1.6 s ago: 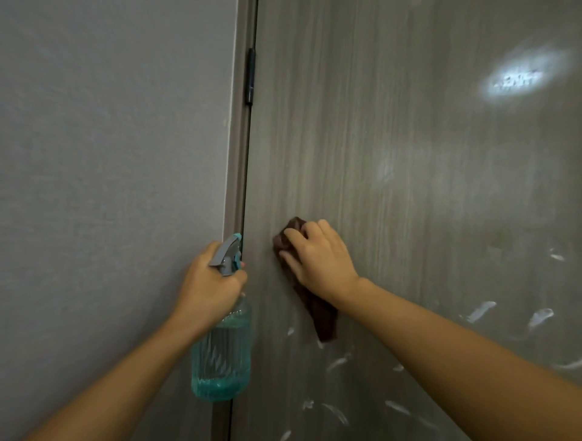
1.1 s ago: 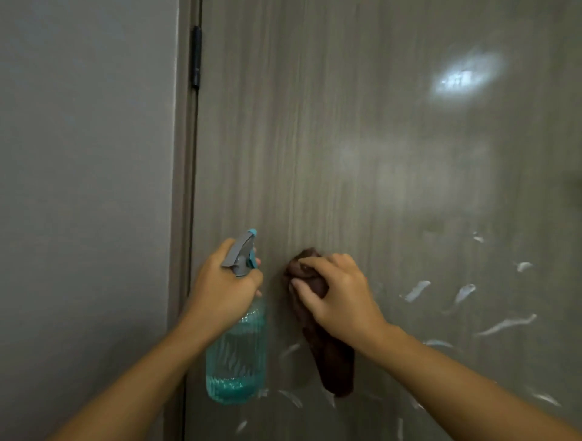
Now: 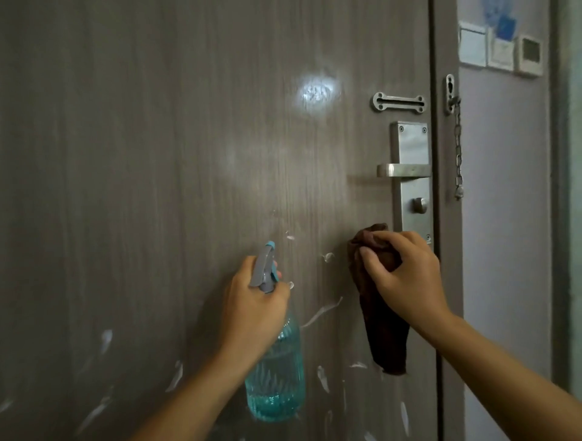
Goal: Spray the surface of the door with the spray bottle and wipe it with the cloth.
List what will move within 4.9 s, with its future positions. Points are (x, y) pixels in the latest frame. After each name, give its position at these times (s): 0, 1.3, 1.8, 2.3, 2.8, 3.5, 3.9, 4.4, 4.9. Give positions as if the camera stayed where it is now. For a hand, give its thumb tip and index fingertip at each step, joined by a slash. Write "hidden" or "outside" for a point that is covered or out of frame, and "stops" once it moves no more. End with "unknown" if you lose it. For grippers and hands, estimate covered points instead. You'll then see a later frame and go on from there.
teal spray bottle: (276, 350) (262, 362) (259, 361) (307, 365) (386, 377) (426, 377) (415, 375) (404, 375) (398, 376)
dark brown cloth: (377, 305) (326, 305) (335, 302) (415, 326) (449, 312) (450, 301) (425, 283) (412, 287) (398, 306)
left hand: (284, 283)/(278, 279) (265, 288)/(269, 277) (268, 288)/(268, 280) (316, 301)/(313, 298) (387, 318)/(391, 309) (431, 324)/(426, 318) (411, 325)/(410, 316) (399, 324)/(403, 312) (392, 326)/(393, 318)
right hand: (365, 252)/(368, 236) (316, 285)/(305, 260) (329, 273)/(333, 255) (404, 275)/(407, 263) (442, 277)/(459, 263) (444, 260)/(455, 250) (415, 273)/(429, 257) (410, 292)/(416, 266) (402, 314)/(400, 283)

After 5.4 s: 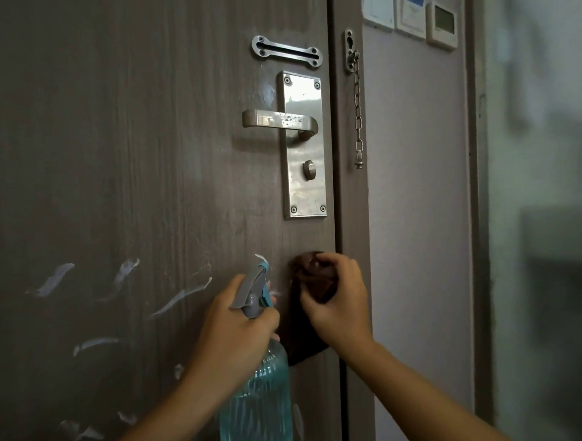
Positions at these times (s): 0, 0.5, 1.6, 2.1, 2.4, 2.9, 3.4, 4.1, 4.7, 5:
teal spray bottle: (265, 373) (260, 374) (233, 384) (220, 390) (189, 400) (148, 412) (147, 404) (174, 393) (148, 413) (160, 423)
dark brown cloth: (305, 305) (297, 283) (269, 270) (245, 282) (284, 256) (248, 250) (298, 277) (280, 247) (239, 272) (200, 244)
left hand: (266, 317)/(268, 305) (262, 313)/(267, 300) (241, 305)/(239, 304) (227, 313)/(226, 310) (203, 313)/(200, 311) (167, 315)/(162, 318) (161, 313)/(160, 306) (187, 306)/(185, 306) (173, 313)/(170, 311) (183, 324)/(181, 310)
right hand: (301, 288)/(315, 258) (306, 276)/(311, 248) (271, 273)/(277, 246) (246, 290)/(247, 259) (284, 255)/(296, 238) (245, 246)/(257, 226) (313, 245)/(320, 230) (278, 257)/(283, 234) (236, 229)/(241, 209) (207, 204)/(215, 190)

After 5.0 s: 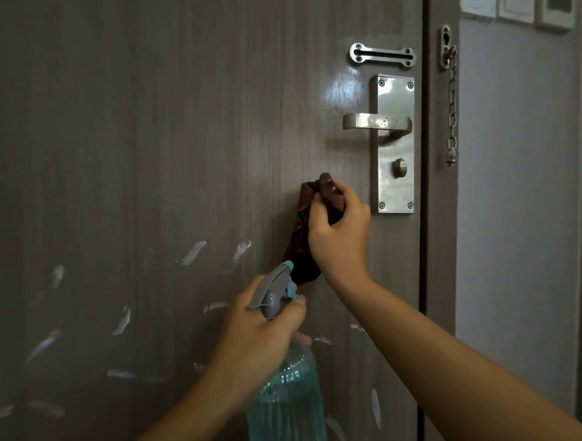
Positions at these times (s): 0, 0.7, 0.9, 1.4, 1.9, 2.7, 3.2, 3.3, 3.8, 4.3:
teal spray bottle: (288, 370) (274, 368) (285, 367) (281, 363) (284, 360) (274, 360) (238, 368) (236, 365) (219, 415) (202, 427)
dark brown cloth: (305, 232) (312, 303) (321, 301) (347, 210) (332, 211) (342, 219) (325, 221) (314, 231) (310, 240) (314, 240)
left hand: (300, 296)/(298, 284) (290, 308)/(309, 274) (302, 308)/(312, 285) (290, 302)/(298, 286) (292, 297)/(296, 283) (280, 301)/(283, 292) (253, 288)/(250, 286) (248, 284)/(244, 285) (220, 328)/(217, 336) (209, 320)/(201, 335)
right hand: (314, 198)/(317, 186) (300, 273)/(292, 255) (312, 276)/(315, 254) (347, 201)/(363, 182) (319, 230)/(343, 195) (331, 224)/(354, 205) (315, 229)/(338, 205) (305, 243)/(325, 216) (299, 256)/(317, 227) (298, 243)/(318, 222)

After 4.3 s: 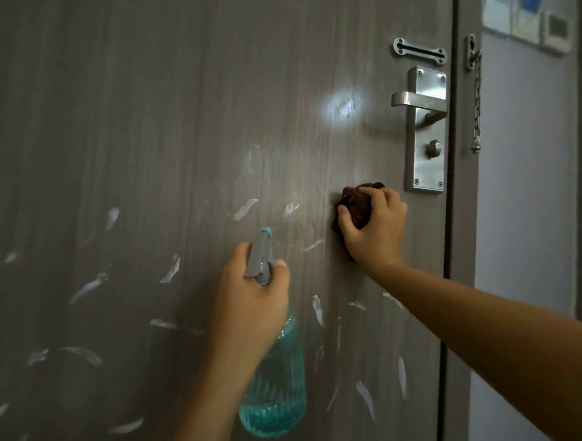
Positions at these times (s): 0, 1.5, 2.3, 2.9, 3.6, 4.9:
teal spray bottle: (278, 351) (245, 351) (239, 351) (220, 351) (194, 359) (183, 362)
dark brown cloth: (356, 207) (285, 228) (260, 196) (234, 259) (228, 162) (245, 238)
left hand: (280, 256)/(275, 267) (243, 268)/(241, 268) (234, 266)/(228, 267) (216, 268)/(210, 270) (193, 264)/(186, 272) (184, 267)/(180, 272)
right hand: (342, 209)/(361, 191) (281, 243)/(281, 216) (252, 207)/(260, 182) (231, 277)/(222, 250) (224, 172)/(233, 151) (236, 241)/(239, 217)

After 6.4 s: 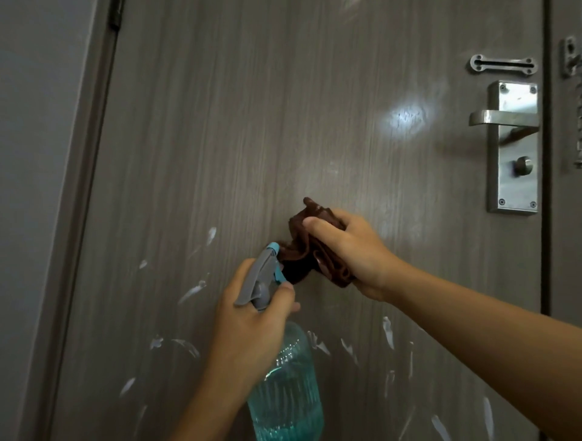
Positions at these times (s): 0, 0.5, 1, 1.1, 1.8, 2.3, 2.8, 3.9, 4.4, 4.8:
teal spray bottle: (285, 358) (288, 367) (276, 376) (277, 374) (260, 374) (213, 379) (182, 374) (130, 374) (124, 377) (112, 387)
dark brown cloth: (314, 247) (333, 276) (371, 231) (365, 234) (320, 281) (293, 210) (261, 202) (193, 239) (201, 218) (187, 258)
left hand: (288, 282)/(291, 270) (306, 299)/(318, 277) (283, 299)/(285, 296) (282, 300)/(285, 296) (255, 298)/(253, 300) (212, 294)/(207, 305) (169, 289)/(160, 307) (127, 290)/(115, 308) (120, 289)/(111, 308) (112, 293)/(99, 311)
right hand: (308, 222)/(305, 233) (317, 265)/(292, 243) (360, 232)/(375, 211) (353, 237)/(369, 222) (316, 290)/(323, 266) (285, 216)/(296, 198) (254, 207)/(265, 189) (181, 243)/(211, 232) (190, 218)/(212, 210) (176, 256)/(194, 245)

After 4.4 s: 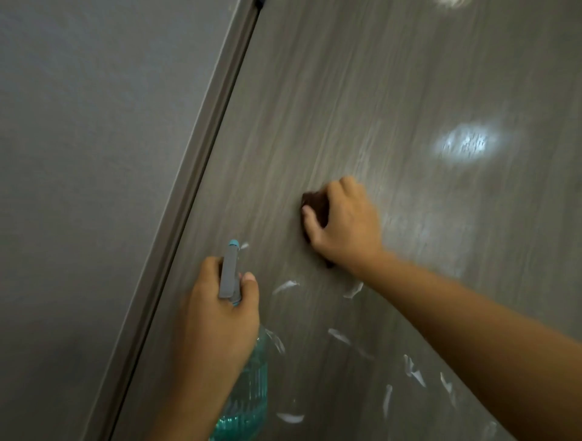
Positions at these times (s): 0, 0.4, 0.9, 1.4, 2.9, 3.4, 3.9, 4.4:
teal spray bottle: (253, 364) (244, 372) (224, 366) (226, 367) (303, 388) (308, 398) (315, 410) (356, 435)
dark brown cloth: (316, 211) (296, 250) (263, 231) (239, 247) (381, 243) (379, 242) (351, 324) (404, 379)
left hand: (250, 270)/(244, 288) (243, 273)/(236, 289) (226, 267)/(216, 285) (227, 266)/(216, 279) (310, 293)/(305, 307) (322, 297)/(315, 310) (329, 300)/(320, 312) (375, 320)/(367, 335)
right hand: (306, 209)/(328, 205) (286, 245)/(304, 238) (251, 225)/(272, 218) (227, 240)/(245, 231) (375, 228)/(396, 236) (373, 229)/(393, 235) (340, 312)/(361, 312) (395, 353)/(418, 369)

